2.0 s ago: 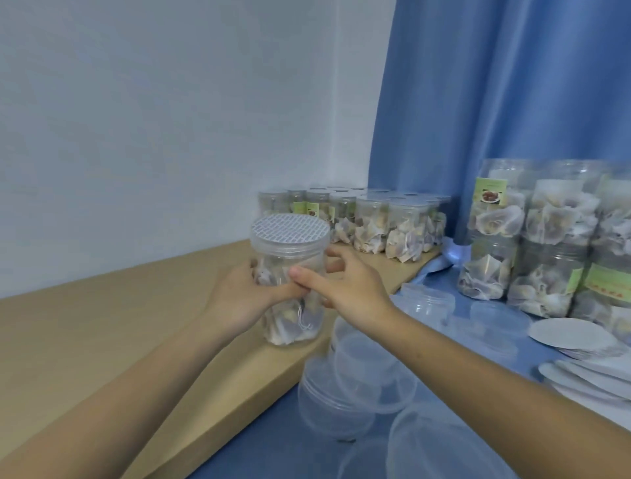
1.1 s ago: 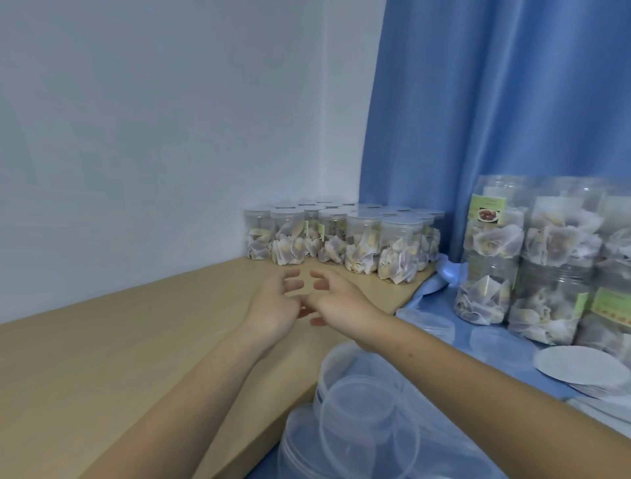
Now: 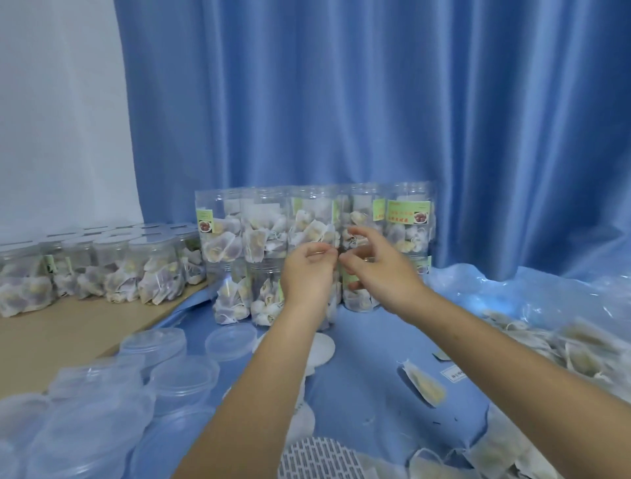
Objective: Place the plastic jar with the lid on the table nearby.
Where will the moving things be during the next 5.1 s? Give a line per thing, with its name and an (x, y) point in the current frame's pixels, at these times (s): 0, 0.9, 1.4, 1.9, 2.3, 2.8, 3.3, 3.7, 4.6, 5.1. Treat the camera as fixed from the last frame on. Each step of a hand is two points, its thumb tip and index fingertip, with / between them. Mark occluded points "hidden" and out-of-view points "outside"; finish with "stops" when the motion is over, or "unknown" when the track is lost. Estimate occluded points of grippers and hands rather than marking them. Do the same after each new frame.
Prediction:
clear plastic jar of tea bags with green label: (315, 219) (334, 228) (362, 311) (358, 345) (360, 347) (355, 349) stops
round white printed seal liner: (278, 338) (278, 338) (278, 338) (278, 338) (278, 338) (278, 338) (267, 340) (259, 342) (180, 329) (196, 329)
clear plastic screw lid: (231, 342) (231, 342) (231, 342) (231, 342) (231, 342) (231, 342) (231, 342) (231, 342) (231, 342) (259, 319)
left hand: (334, 252)/(335, 246) (317, 235)/(301, 205) (365, 316)/(333, 269) (363, 371)/(323, 312) (353, 356)/(328, 325) (322, 349)/(323, 329) (221, 344)/(224, 338) (202, 351)/(210, 343) (166, 326)/(174, 337) unknown
right hand: (338, 252)/(342, 225) (329, 222)/(340, 192) (366, 306)/(389, 269) (409, 338)/(411, 302) (410, 351)/(404, 327) (353, 287)/(351, 299) (253, 335)/(268, 330) (268, 341)/(272, 340) (232, 316)/(224, 322) unknown

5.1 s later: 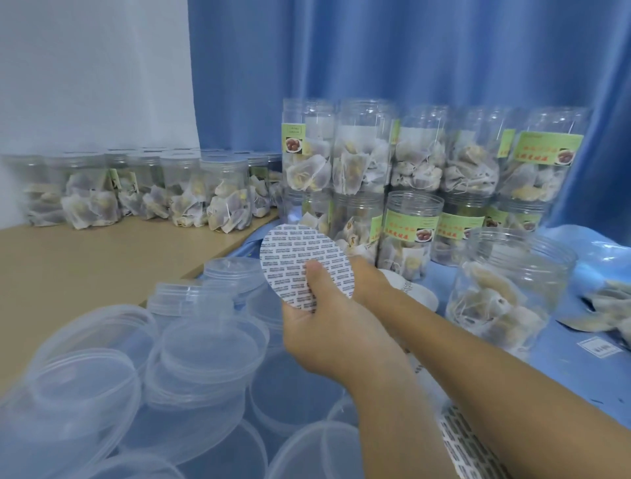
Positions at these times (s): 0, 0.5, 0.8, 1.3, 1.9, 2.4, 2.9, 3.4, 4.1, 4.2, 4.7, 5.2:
clear plastic jar of tea bags with green label: (508, 293) (508, 293) (508, 293) (508, 293) (508, 293) (508, 293) (569, 247) (492, 253) (494, 269) (494, 272) (517, 255) (537, 196)
round white printed seal liner: (306, 258) (319, 260) (390, 243) (420, 229) (507, 208) (495, 250) (624, 211) (562, 251) (549, 267) (549, 273) (549, 218) (510, 146)
clear plastic screw lid: (363, 258) (429, 226) (445, 216) (429, 227) (518, 207) (500, 253) outside (564, 251) (553, 268) (554, 274) (554, 221) (520, 153)

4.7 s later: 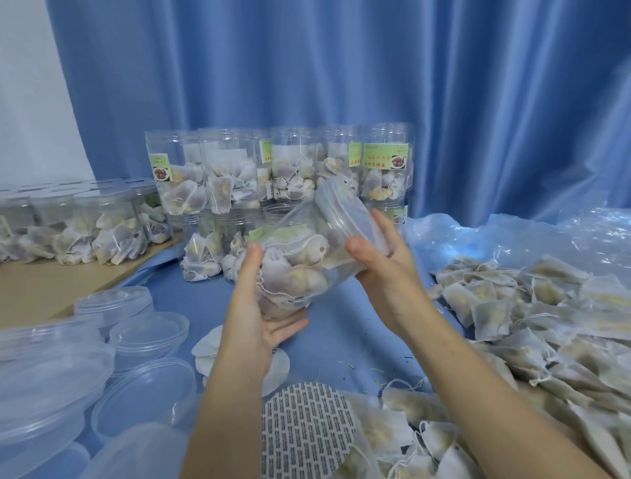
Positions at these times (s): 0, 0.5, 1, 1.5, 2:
clear plastic jar of tea bags with green label: (315, 252) (297, 203) outside outside outside
round white printed seal liner: (352, 217) (296, 159) outside outside outside
clear plastic screw lid: (350, 219) (296, 167) outside outside outside
left hand: (266, 243)/(285, 262) (335, 226)/(273, 178) outside outside outside
right hand: (340, 248)/(361, 206) (301, 224)/(346, 156) outside outside outside

